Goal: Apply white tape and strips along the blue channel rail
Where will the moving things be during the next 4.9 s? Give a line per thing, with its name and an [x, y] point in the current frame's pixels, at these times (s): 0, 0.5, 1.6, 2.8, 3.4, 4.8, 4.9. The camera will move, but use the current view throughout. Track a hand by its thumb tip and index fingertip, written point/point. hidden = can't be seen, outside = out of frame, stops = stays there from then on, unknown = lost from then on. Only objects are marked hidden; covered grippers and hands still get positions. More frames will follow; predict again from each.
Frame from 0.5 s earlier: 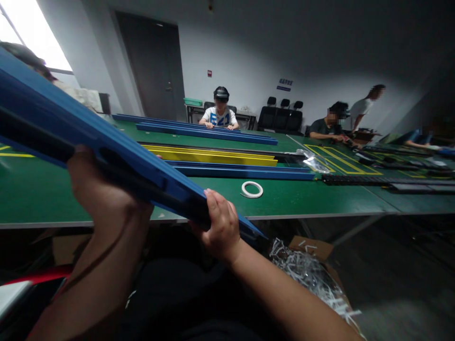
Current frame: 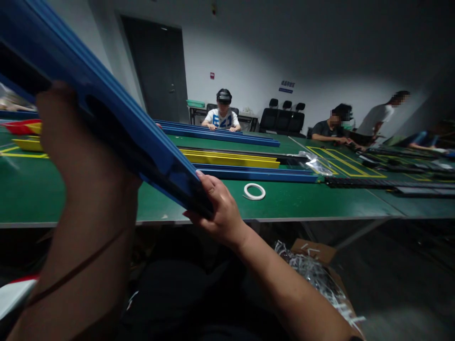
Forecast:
long blue channel rail: [92, 104] [178, 80] [323, 175] [256, 207] [225, 212] [229, 209] [228, 209]
right hand: [187, 215]/[199, 172] [203, 202]/[226, 163] [308, 194]/[271, 170] [257, 206]/[252, 204] [245, 210]/[236, 215] [259, 197]/[257, 195] [258, 195]/[257, 194]

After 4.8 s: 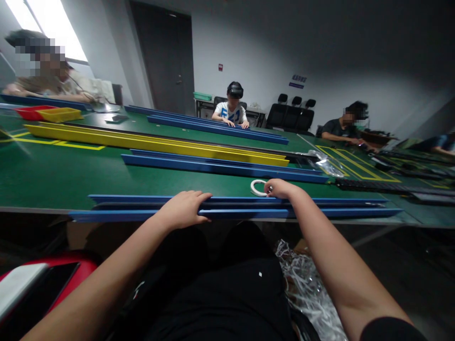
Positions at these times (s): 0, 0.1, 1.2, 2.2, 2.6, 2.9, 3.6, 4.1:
long blue channel rail: [238, 207] [238, 207] [262, 205] [275, 205] [276, 204] [296, 204] [305, 205] [315, 207]
white tape roll: [260, 188] [261, 186] [275, 182] [282, 185] [260, 184] [280, 185] [247, 187] [256, 189]
left hand: [210, 220]/[213, 195] [209, 220]/[213, 195] [226, 209]/[212, 197] [225, 208]/[220, 190] [214, 207]/[203, 193] [238, 205]/[223, 194] [220, 204]/[210, 191] [233, 197]/[232, 187]
right hand: [269, 196]/[266, 194] [267, 194]/[266, 193] [278, 190]/[278, 189] [286, 190]/[285, 189] [267, 190]/[267, 189] [288, 190]/[286, 190] [255, 189]/[254, 188] [266, 193]/[263, 190]

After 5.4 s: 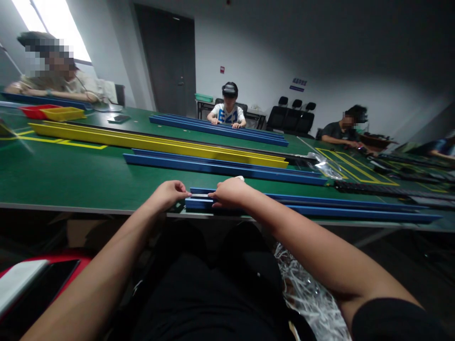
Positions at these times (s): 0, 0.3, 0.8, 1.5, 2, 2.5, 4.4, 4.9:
white tape roll: [238, 180] [233, 180] [231, 180] [230, 179] [232, 181] [247, 190] hidden hidden
left hand: [193, 194]/[184, 194] [192, 196]/[186, 196] [191, 195]/[187, 195] [193, 195]/[196, 186] [208, 197]/[207, 196] [208, 196]/[209, 194] [236, 200]/[238, 197] [239, 199]/[238, 196]
right hand: [215, 206]/[215, 198] [216, 212]/[219, 200] [217, 212]/[219, 200] [213, 213]/[217, 200] [213, 213]/[217, 198] [236, 191]/[239, 189] unknown

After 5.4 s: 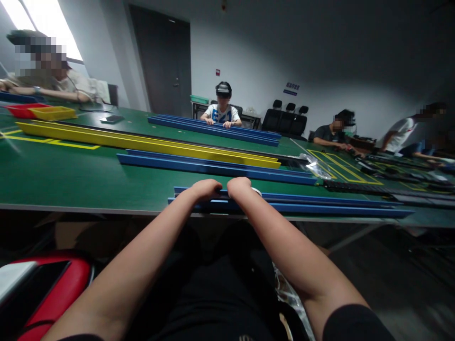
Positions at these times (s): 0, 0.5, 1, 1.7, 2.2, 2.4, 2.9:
long blue channel rail: [290, 204] [274, 203] [276, 203] [274, 203] [267, 202] [264, 202] [237, 201]
white tape roll: [253, 193] [249, 193] [259, 191] [264, 193] [264, 194] [250, 196] [259, 194]
left hand: [220, 196]/[218, 195] [201, 196]/[201, 193] [201, 196]/[201, 192] [213, 197]/[213, 193] [236, 198]/[236, 195] [233, 197]/[232, 196] [202, 196]/[201, 194]
right hand: [227, 199]/[230, 192] [231, 190]/[237, 188] [245, 200]/[244, 196] [245, 200]/[244, 200] [240, 199]/[241, 196] [241, 199]/[245, 197] [241, 192]/[246, 191]

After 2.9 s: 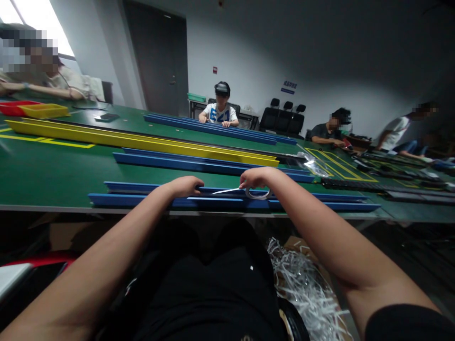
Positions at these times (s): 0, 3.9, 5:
long blue channel rail: [236, 199] [233, 200] [209, 199]
left hand: [201, 194]/[200, 192] [221, 196]/[218, 193] [196, 195]/[193, 192]
right hand: [240, 190]/[244, 189] [236, 201]/[238, 195] [241, 199]/[240, 197]

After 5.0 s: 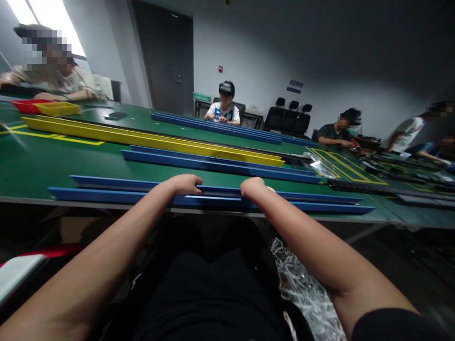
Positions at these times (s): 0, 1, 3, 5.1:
long blue channel rail: [215, 198] [203, 195] [187, 195] [171, 194]
left hand: [202, 193]/[199, 190] [236, 195]/[232, 193] [245, 196]/[242, 194] [235, 198]/[234, 195]

